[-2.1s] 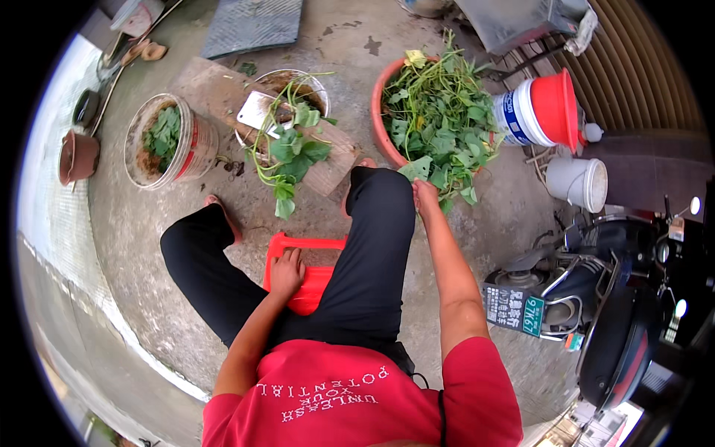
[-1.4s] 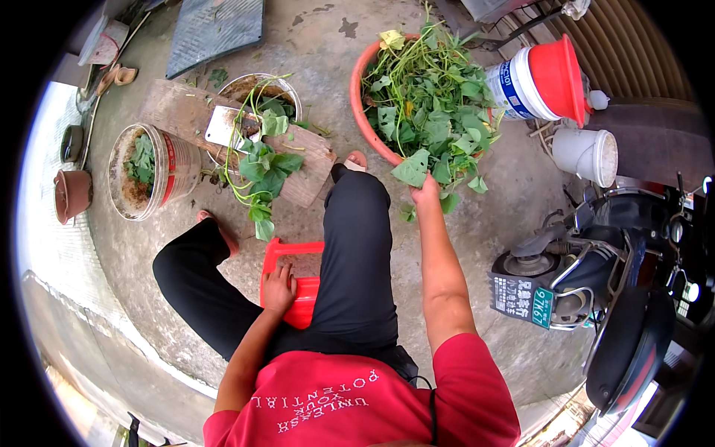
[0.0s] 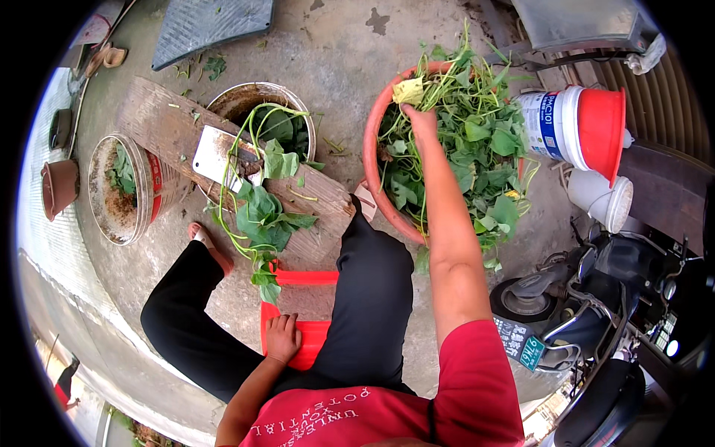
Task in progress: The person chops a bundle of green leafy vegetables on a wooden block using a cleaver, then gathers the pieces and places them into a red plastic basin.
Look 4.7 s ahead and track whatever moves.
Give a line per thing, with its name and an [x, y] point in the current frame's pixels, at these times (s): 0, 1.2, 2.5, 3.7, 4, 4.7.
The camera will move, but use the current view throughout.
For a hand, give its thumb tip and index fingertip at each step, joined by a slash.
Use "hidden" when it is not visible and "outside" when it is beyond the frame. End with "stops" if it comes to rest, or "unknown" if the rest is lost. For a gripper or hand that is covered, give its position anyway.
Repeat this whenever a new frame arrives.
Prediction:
bundle of green leafy vines: [460, 129] [537, 152] [136, 222] [246, 198] [250, 201] [244, 197]
left hand: [297, 327]/[295, 312] [299, 297]/[297, 286] [285, 294]/[281, 282] [179, 188]/[161, 182] [209, 168]/[191, 155] [241, 207]/[207, 158]
right hand: [400, 102]/[415, 93] [674, 130]/[673, 118] unknown

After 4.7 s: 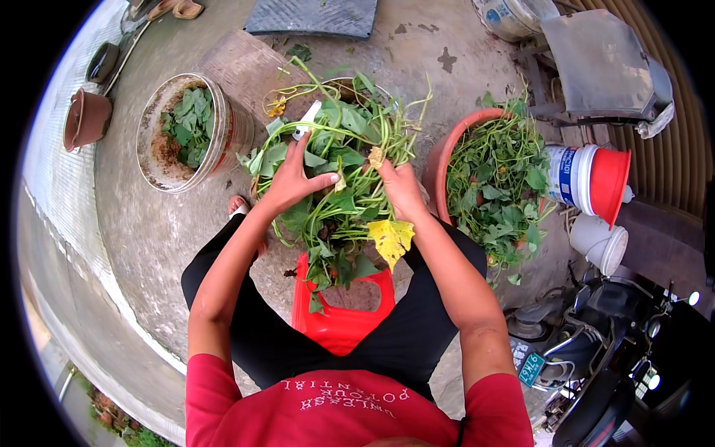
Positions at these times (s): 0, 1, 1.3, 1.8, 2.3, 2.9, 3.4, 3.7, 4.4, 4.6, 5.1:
bundle of green leafy vines: [335, 173] [315, 178] [315, 175] [311, 170] [302, 171] [293, 175] [291, 183] [289, 184] stops
steel cleaver: [309, 118] [309, 118] [309, 118] [333, 146] [358, 157] [389, 115] [361, 121] [350, 132] [352, 109] [345, 107] [339, 123]
left hand: [335, 180]/[304, 128] [334, 193]/[306, 138] [338, 197]/[306, 143] [323, 185]/[307, 154] [314, 180]/[301, 157] [303, 184]/[290, 159] [311, 191]/[298, 165] [307, 195]/[301, 169] [305, 194]/[309, 174] [307, 198]/[314, 179] [307, 202]/[316, 180]
right hand: [375, 159]/[368, 151] [343, 174]/[362, 173] [348, 180]/[353, 172] [369, 189]/[373, 171] [388, 192]/[392, 174] [408, 178]/[420, 165] [375, 170]/[388, 164] [370, 174]/[386, 170] [369, 162]/[387, 156] [368, 158]/[391, 144] [371, 164]/[391, 154]

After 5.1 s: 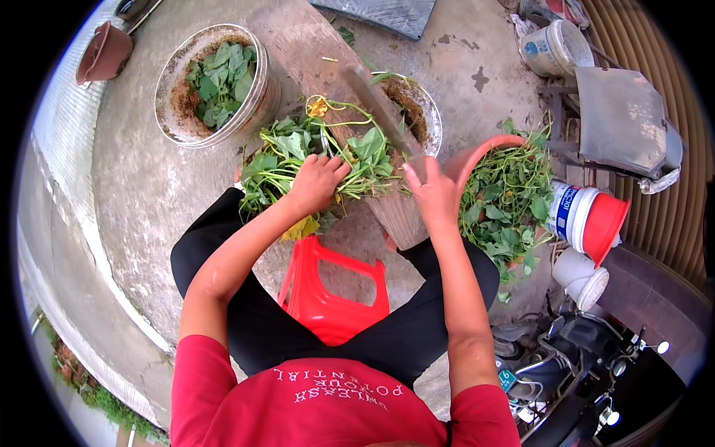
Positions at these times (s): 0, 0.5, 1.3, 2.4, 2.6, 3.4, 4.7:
bundle of green leafy vines: [312, 168] [314, 161] [312, 163] [320, 153] [317, 152] stops
steel cleaver: [383, 116] [411, 101] [374, 110] [410, 103] [380, 113] [380, 109] [391, 122]
left hand: [327, 186]/[342, 166] [335, 172]/[342, 150] [340, 165]/[344, 148] [354, 156]/[356, 136] [359, 151]/[358, 131] [360, 169]/[348, 128] [360, 164]/[352, 136]
right hand: [406, 163]/[426, 159] [412, 162]/[431, 155] [392, 161]/[409, 157] [411, 167]/[428, 164] [394, 163]/[411, 161] [396, 158]/[414, 159] [406, 166]/[420, 167]

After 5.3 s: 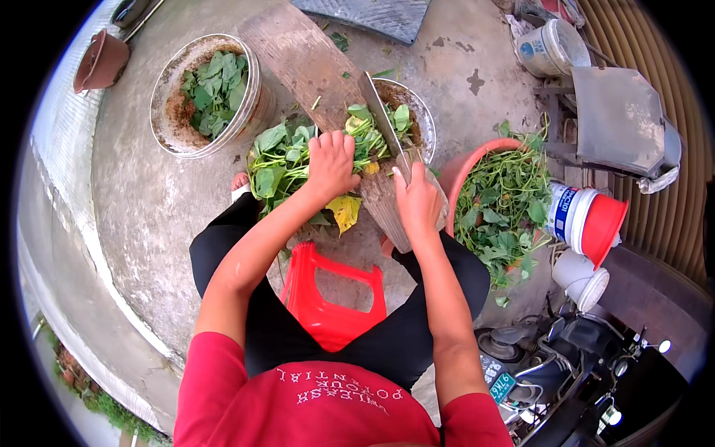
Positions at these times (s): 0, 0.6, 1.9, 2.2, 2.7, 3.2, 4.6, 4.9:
steel cleaver: [382, 121] [373, 120] [392, 121] [387, 108] [395, 106] [373, 132] [398, 129] [399, 126]
left hand: [352, 174]/[345, 147] [355, 172]/[342, 127] [357, 172]/[343, 145] [353, 171]/[340, 145] [354, 170]/[339, 141] [352, 171]/[337, 142] [349, 167]/[334, 141] [365, 168]/[356, 141]
right hand: [397, 175]/[413, 175] [385, 168]/[404, 167] [395, 175]/[410, 168] [394, 173]/[408, 170] [397, 173]/[411, 173] [392, 181]/[409, 180] [418, 171]/[432, 171] [416, 175]/[431, 172]

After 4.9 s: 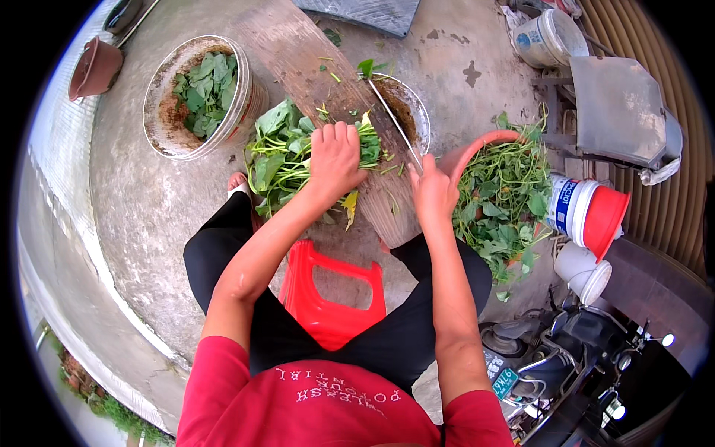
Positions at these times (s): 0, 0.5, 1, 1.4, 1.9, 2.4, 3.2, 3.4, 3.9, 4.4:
steel cleaver: [392, 118] [366, 122] [372, 121] [379, 77] [362, 107] [373, 94] [349, 112] [388, 60] [407, 77] [399, 90]
left hand: [358, 163]/[349, 136] [359, 156]/[341, 118] [354, 185]/[332, 121] [345, 181]/[334, 125] [345, 179]/[337, 123] [343, 174]/[336, 125] [343, 171]/[338, 130] stops
right hand: [412, 168]/[426, 164] [382, 175]/[402, 170] [384, 172]/[404, 165] [391, 152]/[410, 146] [376, 159]/[397, 154] [382, 155]/[400, 149] [372, 154]/[390, 149] [383, 143]/[401, 138] [388, 157]/[406, 153] [389, 165]/[408, 160]

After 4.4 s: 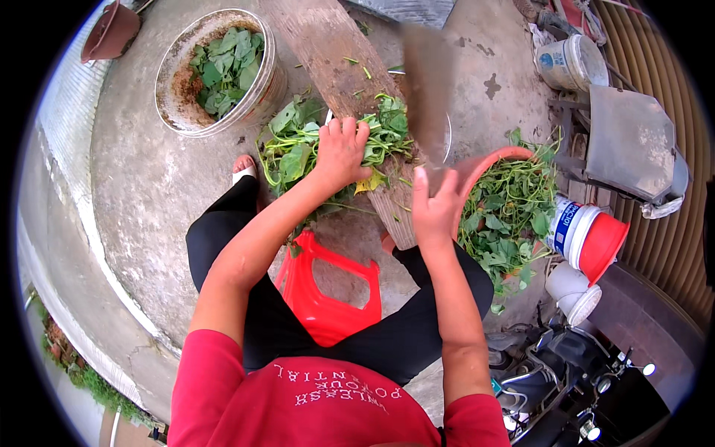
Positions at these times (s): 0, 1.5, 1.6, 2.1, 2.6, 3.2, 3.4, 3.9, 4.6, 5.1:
steel cleaver: [428, 95] [403, 110] [407, 109] [409, 80] [416, 66] [386, 96] [392, 99] [401, 95] [403, 128] [394, 128]
left hand: [361, 165]/[358, 123] [377, 150]/[373, 105] [376, 153]/[366, 100] [366, 158]/[361, 112] [365, 162]/[360, 114] stops
right hand: [409, 168]/[427, 165] [411, 163]/[429, 163] [412, 161]/[431, 160] [410, 156]/[430, 152] [406, 148]/[425, 142] [402, 149]/[419, 149] [400, 153]/[417, 153] [409, 161]/[427, 159] [421, 180]/[434, 175] [409, 176]/[427, 173]

